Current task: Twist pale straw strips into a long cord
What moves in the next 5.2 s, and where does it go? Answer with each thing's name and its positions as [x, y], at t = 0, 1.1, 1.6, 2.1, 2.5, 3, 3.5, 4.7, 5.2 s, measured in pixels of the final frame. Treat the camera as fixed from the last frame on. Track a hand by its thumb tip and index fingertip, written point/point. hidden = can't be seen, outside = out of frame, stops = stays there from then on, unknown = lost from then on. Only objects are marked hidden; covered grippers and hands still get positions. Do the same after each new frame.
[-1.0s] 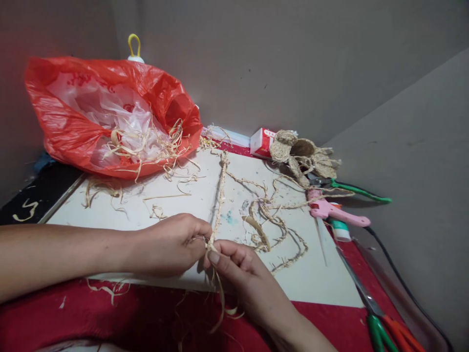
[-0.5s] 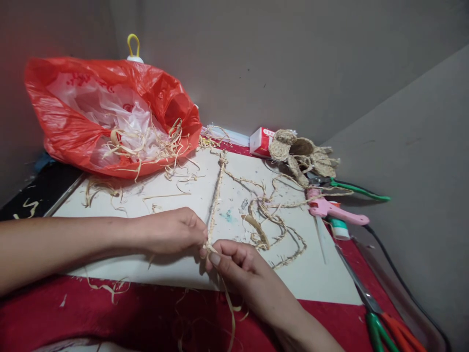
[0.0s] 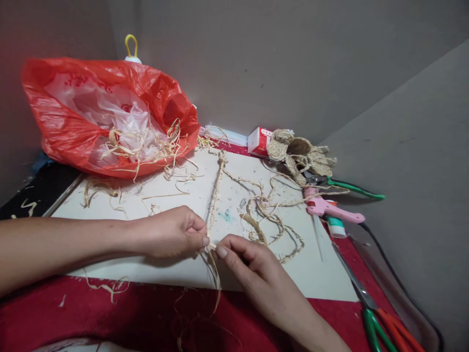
long twisted straw cord: [213, 203] [217, 204] [219, 204] [221, 204] [218, 205] [216, 203] [224, 202] hidden hidden
pale straw strip: hidden hidden hidden hidden hidden hidden hidden [183, 159] [180, 143]
left hand: [211, 246]/[199, 256] [220, 240]/[207, 259] [227, 249]/[214, 265] [226, 247]/[214, 261] [216, 252]/[209, 273] [213, 263]/[208, 271] [215, 228]/[197, 238] [185, 161]/[186, 163] [198, 134]/[196, 136]
right hand: [216, 247]/[222, 270] [221, 265]/[220, 285] [219, 271]/[219, 293] [265, 307]/[236, 319] [207, 243]/[195, 261] [204, 250]/[223, 276] [219, 241]/[235, 269] unknown

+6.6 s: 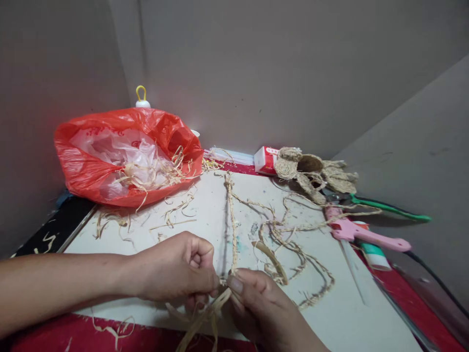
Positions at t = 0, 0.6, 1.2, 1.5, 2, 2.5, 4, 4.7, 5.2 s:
long twisted straw cord: [233, 227] [232, 228] [227, 230] [234, 233] [243, 241] [239, 237] [225, 233] [225, 234] [229, 234]
left hand: [222, 289]/[207, 283] [227, 285]/[218, 292] [214, 285]/[212, 305] [220, 292]/[214, 306] [222, 310]/[223, 292] [219, 293]/[224, 281] [226, 294]/[206, 307] [230, 287]/[219, 311] [234, 288]/[221, 309]
right hand: [230, 274]/[247, 317] [229, 276]/[240, 314] [214, 282]/[224, 313] [219, 277]/[230, 311] [223, 286]/[239, 319] [220, 295]/[231, 320] [224, 293]/[236, 321] [225, 321]/[224, 340] [218, 330]/[209, 337]

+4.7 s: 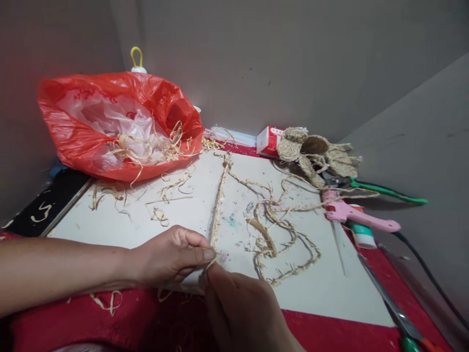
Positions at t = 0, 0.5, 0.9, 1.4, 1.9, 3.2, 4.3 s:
long twisted straw cord: [218, 207] [223, 208] [225, 205] [223, 199] [220, 197] [234, 141] [229, 152]
left hand: [220, 252]/[208, 272] [223, 252]/[210, 271] [220, 247]/[205, 261] [217, 244]/[205, 261] [202, 246]/[189, 258] [183, 176]/[176, 194] [230, 152]/[221, 164]
right hand: [213, 282]/[211, 297] [207, 290]/[197, 295] [181, 322]/[186, 326] [215, 245]/[210, 249] [215, 244]/[213, 249] [271, 131]/[271, 137] [228, 160]/[229, 153]

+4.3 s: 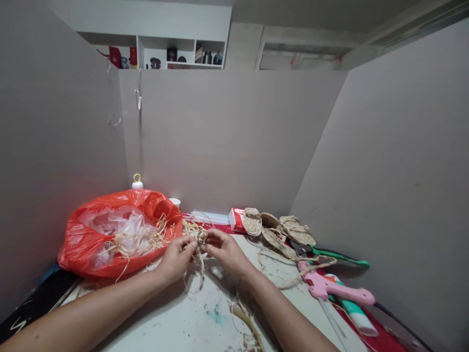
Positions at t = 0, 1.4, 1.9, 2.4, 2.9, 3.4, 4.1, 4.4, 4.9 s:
long twisted straw cord: [201, 241] [220, 229] [245, 250] [280, 240] [254, 262] [251, 249] [220, 253] [215, 259] [216, 262]
left hand: [201, 241]/[198, 250] [197, 234]/[191, 236] [196, 233]/[193, 236] [183, 230]/[180, 235] [192, 234]/[192, 240] [207, 243]/[208, 253] [214, 256]/[214, 269] [209, 249]/[209, 263] [207, 244]/[203, 258]
right hand: [200, 248]/[201, 241] [241, 227]/[235, 229] [263, 221]/[259, 222] [378, 218]/[375, 211] [308, 219]/[310, 220] [250, 234]/[241, 220] [218, 239]/[220, 240] [219, 239]/[224, 235] [216, 240]/[221, 237]

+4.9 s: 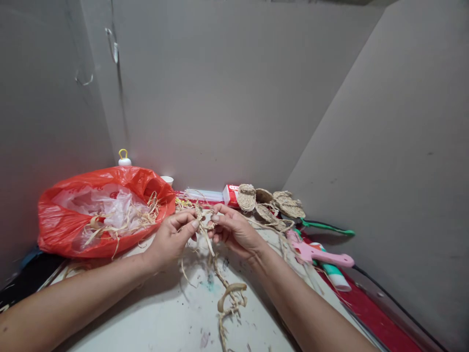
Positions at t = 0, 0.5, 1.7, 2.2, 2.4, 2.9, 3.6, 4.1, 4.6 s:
long twisted straw cord: [210, 240] [212, 245] [215, 248] [211, 245] [209, 247] [209, 244] [217, 231] [202, 222] [199, 215]
left hand: [200, 222]/[196, 237] [200, 242]/[198, 251] [193, 236]/[189, 242] [197, 229]/[192, 240] [199, 227]/[193, 238] [197, 233]/[192, 243] [205, 243]/[199, 254] [196, 237]/[197, 244] [195, 229]/[197, 230]
right hand: [211, 217]/[215, 214] [211, 226]/[211, 221] [209, 240]/[208, 240] [204, 234]/[205, 233] [205, 230]/[211, 235] [209, 228]/[200, 226] [220, 224]/[222, 226] [204, 211]/[206, 211] unknown

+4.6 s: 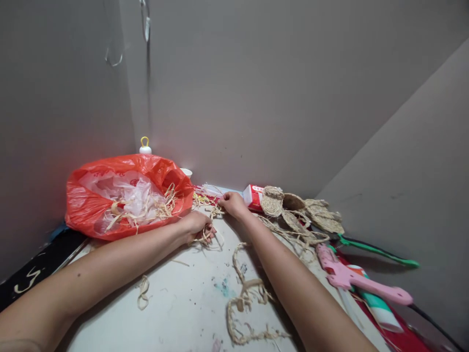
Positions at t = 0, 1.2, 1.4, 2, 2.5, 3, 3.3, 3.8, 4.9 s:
long twisted straw cord: [217, 212] [240, 238] [235, 254] [250, 231] [213, 218] [215, 221] stops
left hand: [211, 226]/[214, 227] [211, 229]/[212, 231] [212, 229]/[213, 232] [212, 230]/[213, 236] [211, 231]/[211, 233] [214, 231]/[216, 233] [216, 230]/[218, 236] [215, 230]/[216, 233] [217, 240]/[217, 241]

